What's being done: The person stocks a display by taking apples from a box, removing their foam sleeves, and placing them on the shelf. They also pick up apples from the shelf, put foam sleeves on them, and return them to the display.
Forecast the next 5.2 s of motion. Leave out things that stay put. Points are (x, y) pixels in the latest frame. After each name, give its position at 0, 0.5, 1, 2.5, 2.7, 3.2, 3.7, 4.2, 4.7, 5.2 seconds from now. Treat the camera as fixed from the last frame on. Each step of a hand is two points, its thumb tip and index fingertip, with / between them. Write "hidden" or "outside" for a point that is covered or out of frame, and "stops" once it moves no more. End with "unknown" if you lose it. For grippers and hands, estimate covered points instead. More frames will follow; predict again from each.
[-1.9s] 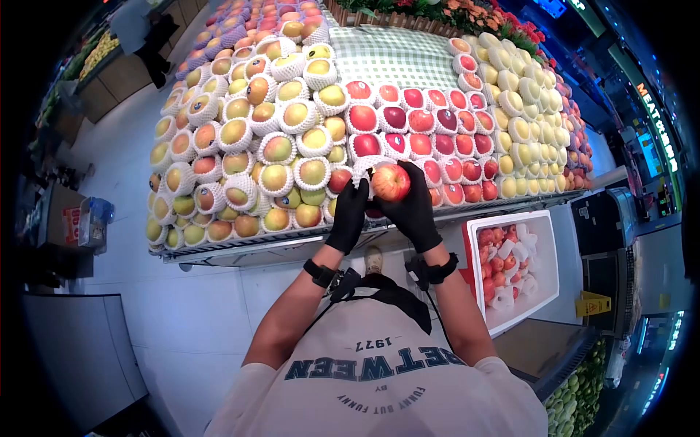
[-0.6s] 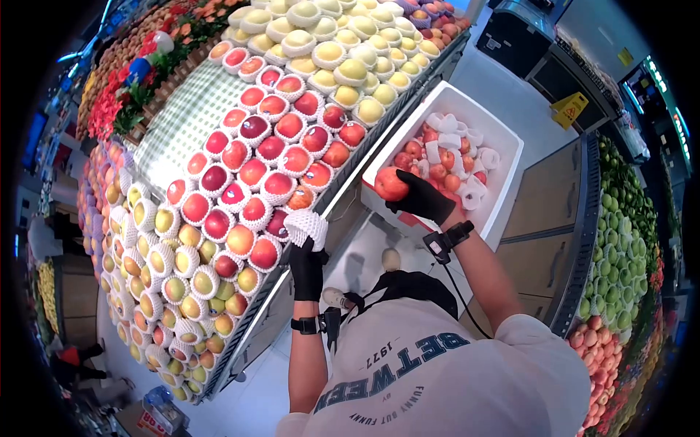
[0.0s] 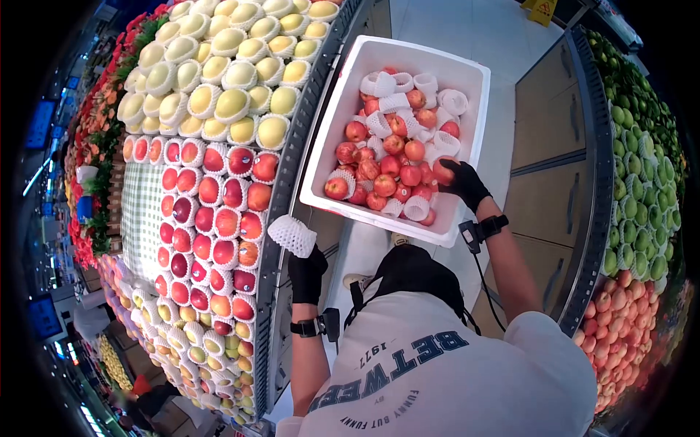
red apple: (444, 170) (450, 138) (449, 158) (434, 187) stops
white foam sleeve: (292, 235) (342, 211) (436, 182) hidden hidden hidden hidden hidden hidden hidden
left hand: (305, 241)/(311, 248) (338, 220)/(335, 218) (392, 216)/(387, 216) (330, 240)/(339, 235) (319, 243)/(330, 239) (259, 282)/(264, 294) (221, 318)/(227, 327) (204, 319)/(211, 328) (206, 320)/(213, 324) (204, 320)/(209, 323)
right hand: (438, 177)/(440, 158) (447, 139)/(448, 128) (444, 154)/(445, 153) (425, 172)/(429, 174) (418, 176)/(428, 177) (419, 195)/(416, 192) (362, 193)/(362, 191) (180, 158)/(183, 155) (132, 167)/(121, 159) (132, 159)/(122, 158)

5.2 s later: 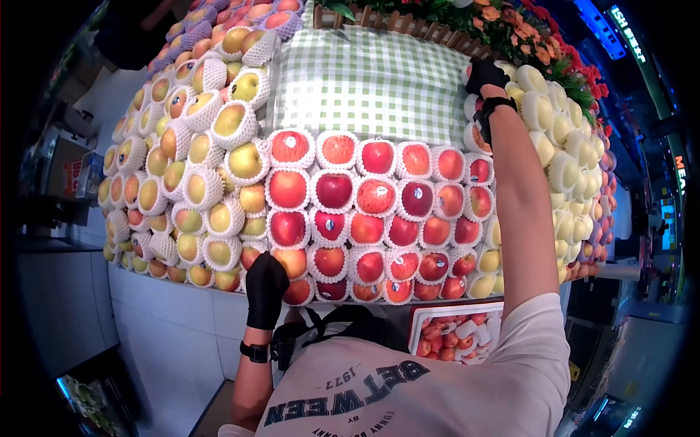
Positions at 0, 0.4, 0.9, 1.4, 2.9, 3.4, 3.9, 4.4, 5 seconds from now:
red-yellow apple with sticker: (475, 72) (465, 65) (366, 218) (325, 259) (365, 340) (418, 361) (442, 369) (427, 370) (459, 343)
white foam sleeve: (470, 73) (459, 65) (353, 215) (323, 250) (288, 278) (325, 284) (379, 302) (420, 344) (456, 338)
left hand: (271, 260)/(274, 275) (279, 248)/(280, 262) (313, 249)/(323, 219) (312, 283)/(306, 249) (269, 296)/(277, 292) (310, 301)/(318, 301) (381, 323)/(378, 317) (418, 361)/(426, 347) (425, 359)/(426, 345)
right hand: (471, 82)/(472, 60) (456, 79)/(467, 51) (342, 238)/(380, 192) (325, 286)/(353, 257) (332, 348)/(346, 342) (395, 367)/(413, 356) (446, 379)/(439, 365) (431, 378)/(428, 364) (461, 344)/(455, 343)

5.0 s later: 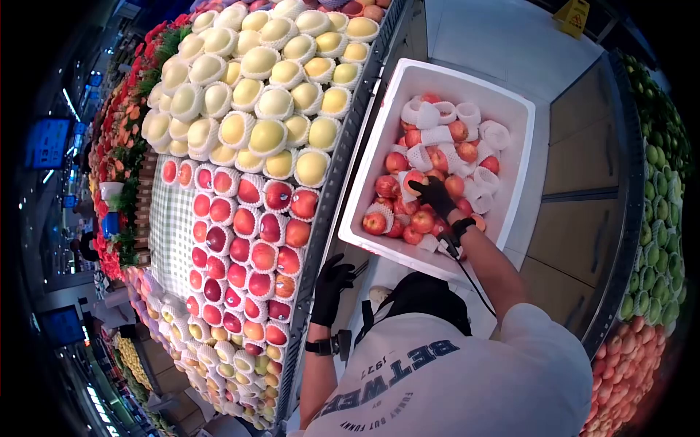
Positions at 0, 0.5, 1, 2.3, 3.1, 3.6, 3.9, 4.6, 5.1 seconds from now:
red apple with sticker: (170, 172) (170, 172) (170, 172) (170, 172) (169, 174) (174, 174) (166, 186) (219, 299) (254, 322)
white foam sleeve: (170, 174) (170, 174) (170, 174) (170, 174) (170, 179) (173, 179) (165, 191) (216, 304) (250, 322)
left hand: (346, 270)/(344, 256) (345, 273)/(343, 263) (336, 280)/(339, 273) (258, 361)/(261, 355) (247, 343)/(250, 338) (244, 342)/(247, 338) (239, 341)/(242, 337) (225, 335)/(220, 320) (239, 346)/(242, 329)
right hand: (410, 185)/(418, 186) (411, 185)/(423, 174) (431, 196)/(428, 194) (341, 226)/(344, 223) (169, 189)/(158, 178) (166, 182)/(163, 181) (166, 194)/(152, 195) (221, 323)/(195, 295) (247, 337)/(238, 311)

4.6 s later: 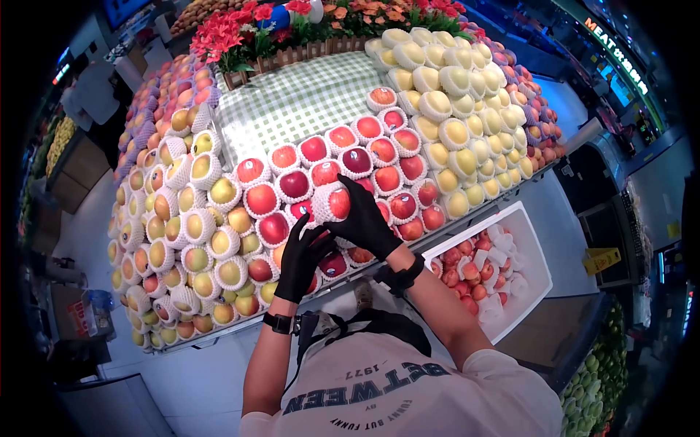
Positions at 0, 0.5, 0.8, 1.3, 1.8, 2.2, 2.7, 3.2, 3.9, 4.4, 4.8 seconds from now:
red apple with sticker: (337, 203) (336, 255) (332, 267) (321, 276) (312, 263) (317, 254) (330, 260) (325, 263) (336, 282) (346, 276) (421, 260)
white foam sleeve: (327, 203) (332, 250) (330, 262) (319, 271) (308, 250) (306, 243) (317, 247) (306, 253) (325, 252) (329, 251) (354, 249)
left hand: (313, 237)/(313, 218) (315, 262)/(322, 248) (307, 274)/(319, 264) (297, 282)/(304, 272) (289, 266)/(299, 264) (295, 272)/(290, 260) (292, 271)/(294, 265) (281, 266)/(283, 263) (301, 255)/(307, 256) (311, 260)/(313, 255) (337, 251)/(338, 245)
right hand: (326, 224)/(342, 176) (338, 263)/(350, 232) (321, 284)/(337, 246) (310, 296)/(325, 254) (308, 289)/(319, 263) (303, 285)/(326, 248) (307, 286)/(340, 249) (310, 289)/(336, 252) (322, 310)/(341, 270) (330, 302)/(353, 264) (411, 283)/(427, 255)

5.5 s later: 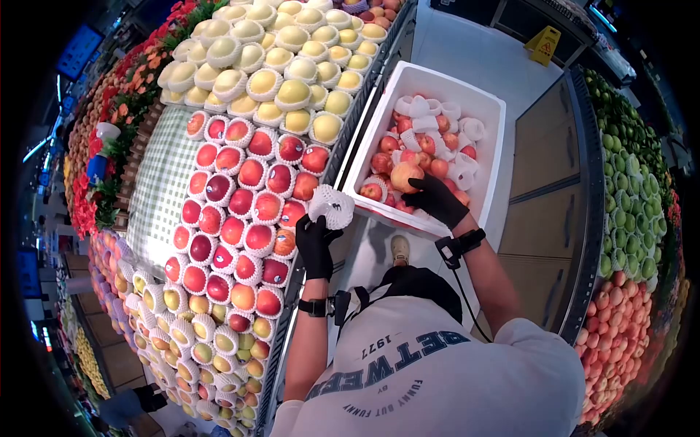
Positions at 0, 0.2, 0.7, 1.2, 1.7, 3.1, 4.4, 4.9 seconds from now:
red apple with sticker: (407, 177) (441, 172) (462, 155) (459, 155) (468, 155) hidden hidden hidden
white foam sleeve: (331, 206) (341, 212) (349, 198) (368, 208) (421, 178) stops
left hand: (320, 217)/(317, 213) (335, 214)/(330, 208) (353, 200)/(350, 199) (372, 205)/(368, 209) (410, 188)/(403, 178) (303, 268)/(314, 274) (226, 322)/(233, 327) (233, 319)/(240, 324)
right hand: (414, 183)/(407, 177) (438, 177)/(440, 168) (453, 159)/(469, 150) (457, 156)/(463, 148) (466, 151)/(471, 144) (401, 196)/(399, 190) (195, 151)/(193, 127) (188, 136)/(187, 131)

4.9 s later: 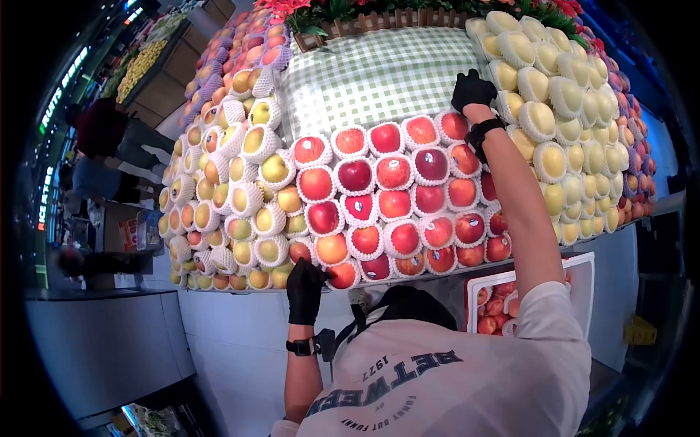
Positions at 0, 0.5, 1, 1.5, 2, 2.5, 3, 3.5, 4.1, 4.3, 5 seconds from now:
streaked orange-red apple: (468, 87) (432, 89) (372, 198) (365, 220) (357, 251) (352, 257) (376, 270) (460, 301) (489, 320) (493, 323) (565, 333)
white foam sleeve: (464, 87) (422, 93) (363, 197) (358, 207) (354, 226) (349, 232) (363, 244) (362, 224) (456, 284) (483, 308) (560, 331)
left hand: (308, 262)/(309, 275) (337, 254)/(340, 250) (347, 222)/(350, 203) (334, 228)/(335, 212) (324, 244)/(332, 236) (323, 245)/(328, 246) (334, 253)/(344, 251) (354, 239)/(359, 252) (448, 296)/(446, 287) (482, 329)/(482, 318) (495, 328)/(503, 325)
right hand: (462, 88)/(464, 82) (420, 100)/(432, 78) (356, 216)/(376, 177) (344, 244)/(372, 208) (328, 270)/(353, 238) (328, 277)/(338, 247) (348, 288)/(371, 270) (416, 314)/(447, 306) (490, 345)/(493, 319) (498, 343)/(500, 323) (568, 334)/(566, 331)

